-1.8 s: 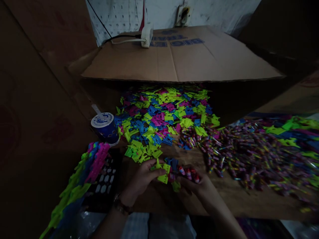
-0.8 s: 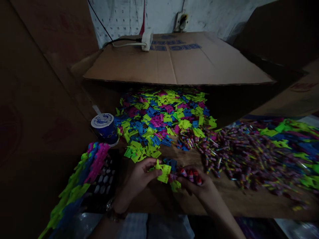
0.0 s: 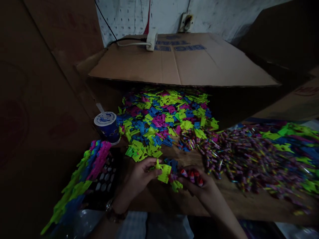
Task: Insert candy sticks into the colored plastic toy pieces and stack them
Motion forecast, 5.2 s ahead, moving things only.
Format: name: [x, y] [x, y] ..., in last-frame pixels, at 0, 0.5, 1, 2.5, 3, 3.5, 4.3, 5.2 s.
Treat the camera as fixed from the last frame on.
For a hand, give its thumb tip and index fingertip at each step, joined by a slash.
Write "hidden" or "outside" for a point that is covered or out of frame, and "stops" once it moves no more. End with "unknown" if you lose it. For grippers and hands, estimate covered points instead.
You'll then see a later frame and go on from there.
neon yellow plastic toy piece: [164, 173] [167, 171] [175, 166] hidden hidden hidden hidden hidden
bunch of wrapped candy sticks: [191, 175] [202, 184] [212, 188] [191, 176] [193, 181] [180, 178] [178, 181] [182, 174]
green plastic toy piece: hidden hidden hidden hidden [139, 151] [157, 167] [156, 171] [163, 168]
left hand: [161, 170]/[160, 162] [161, 171]/[161, 163] [143, 153]/[145, 146] [137, 155]/[137, 147] [137, 148]/[137, 146] [157, 166]/[152, 161] [159, 171]/[154, 168] [147, 158]/[144, 149]
right hand: [178, 179]/[182, 174] [190, 180]/[190, 177] [200, 182]/[199, 176] [183, 174]/[185, 175] [182, 179]/[184, 174] [168, 176]/[168, 175] [165, 178]/[168, 182] [174, 172]/[178, 176]

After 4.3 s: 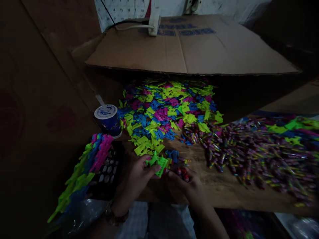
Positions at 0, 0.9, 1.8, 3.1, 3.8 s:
bunch of wrapped candy sticks: [181, 173] [186, 167] [186, 169] hidden [181, 172]
green plastic toy piece: [159, 164] [166, 161] hidden hidden hidden
left hand: [162, 164]/[157, 161] [149, 151]/[146, 142] [163, 158]/[158, 148] [142, 157]/[143, 147] [161, 168]/[161, 161]
right hand: [168, 171]/[171, 174] [177, 165]/[181, 168] [174, 165]/[173, 164] [196, 167]/[195, 161] [168, 172]/[167, 177]

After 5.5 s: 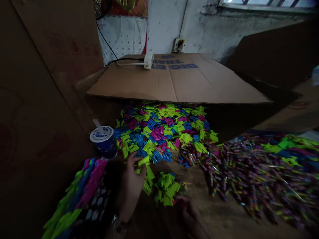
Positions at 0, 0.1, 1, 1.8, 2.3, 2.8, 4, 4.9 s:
neon yellow plastic toy piece: [144, 161] [150, 173] [162, 208] [155, 212] hidden hidden hidden hidden
neon yellow plastic toy piece: hidden hidden hidden hidden [145, 173] [148, 173] [159, 196] [166, 196]
pink wrapped candy stick: hidden hidden hidden hidden hidden hidden [171, 195] [177, 197]
left hand: [143, 164]/[138, 153] [148, 170]/[144, 161] [162, 191]/[159, 175] [164, 196]/[163, 187] [150, 178]/[147, 166] [145, 176]/[149, 165] [161, 192]/[164, 179] [168, 193]/[169, 181]

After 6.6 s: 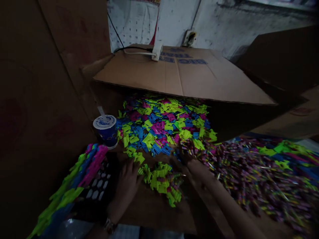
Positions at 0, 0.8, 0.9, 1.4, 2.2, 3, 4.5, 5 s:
neon yellow plastic toy piece: hidden [145, 164] [144, 162] [143, 165] [155, 172] [162, 185] hidden hidden
bunch of wrapped candy sticks: hidden hidden hidden hidden [176, 177] [185, 200] [184, 190] [188, 199]
left hand: [139, 173]/[140, 162] [141, 167]/[147, 160] [140, 165]/[146, 160] [142, 165]/[142, 156] [154, 173]/[150, 166] [166, 186]/[163, 177] [162, 174]/[159, 165] [162, 174]/[158, 166]
right hand: [189, 163]/[181, 158] [183, 162]/[183, 161] [185, 159]/[185, 160] [190, 157]/[188, 155] [170, 177]/[169, 178] [178, 200]/[174, 195] [174, 185]/[173, 182] [180, 191]/[177, 184]

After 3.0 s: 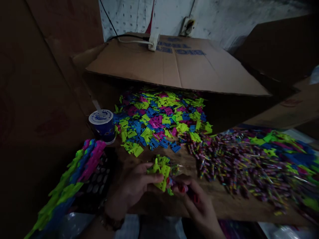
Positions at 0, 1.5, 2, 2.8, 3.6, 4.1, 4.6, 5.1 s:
bunch of wrapped candy sticks: [183, 189] [183, 180] [187, 187] [183, 179] [167, 174] [170, 174] [171, 180] hidden
neon yellow plastic toy piece: hidden hidden hidden hidden [156, 164] [159, 168] [161, 171] [154, 165]
left hand: [166, 177]/[162, 169] [162, 166]/[159, 158] [162, 167]/[158, 159] [140, 150]/[142, 147] [158, 160]/[154, 154] [162, 164]/[158, 157] [165, 170]/[162, 162] [160, 167]/[155, 160]
right hand: [177, 189]/[173, 185] [173, 176]/[172, 173] [179, 182]/[176, 175] [174, 173]/[174, 168] [169, 173]/[167, 171] [171, 178]/[171, 174] [172, 185]/[172, 182] [167, 183]/[163, 173]

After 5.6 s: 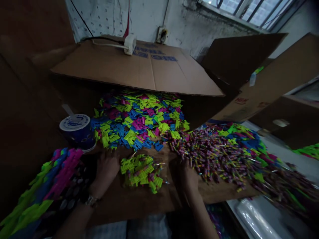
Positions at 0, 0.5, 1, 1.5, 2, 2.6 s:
neon yellow plastic toy piece: hidden [118, 151] [128, 154] [137, 169] [133, 167] [133, 168]
bunch of wrapped candy sticks: hidden hidden [158, 165] [154, 171] [150, 174] [153, 171]
left hand: [118, 155]/[118, 150] [116, 156]/[116, 142] [129, 151]/[127, 147] [139, 162]/[138, 156] [137, 165]/[136, 159] [136, 164]/[135, 158]
right hand: [183, 164]/[185, 160] [183, 162]/[177, 155] [155, 167]/[152, 162] [147, 174]/[147, 172] [145, 178]/[144, 175] [146, 175]/[146, 173]

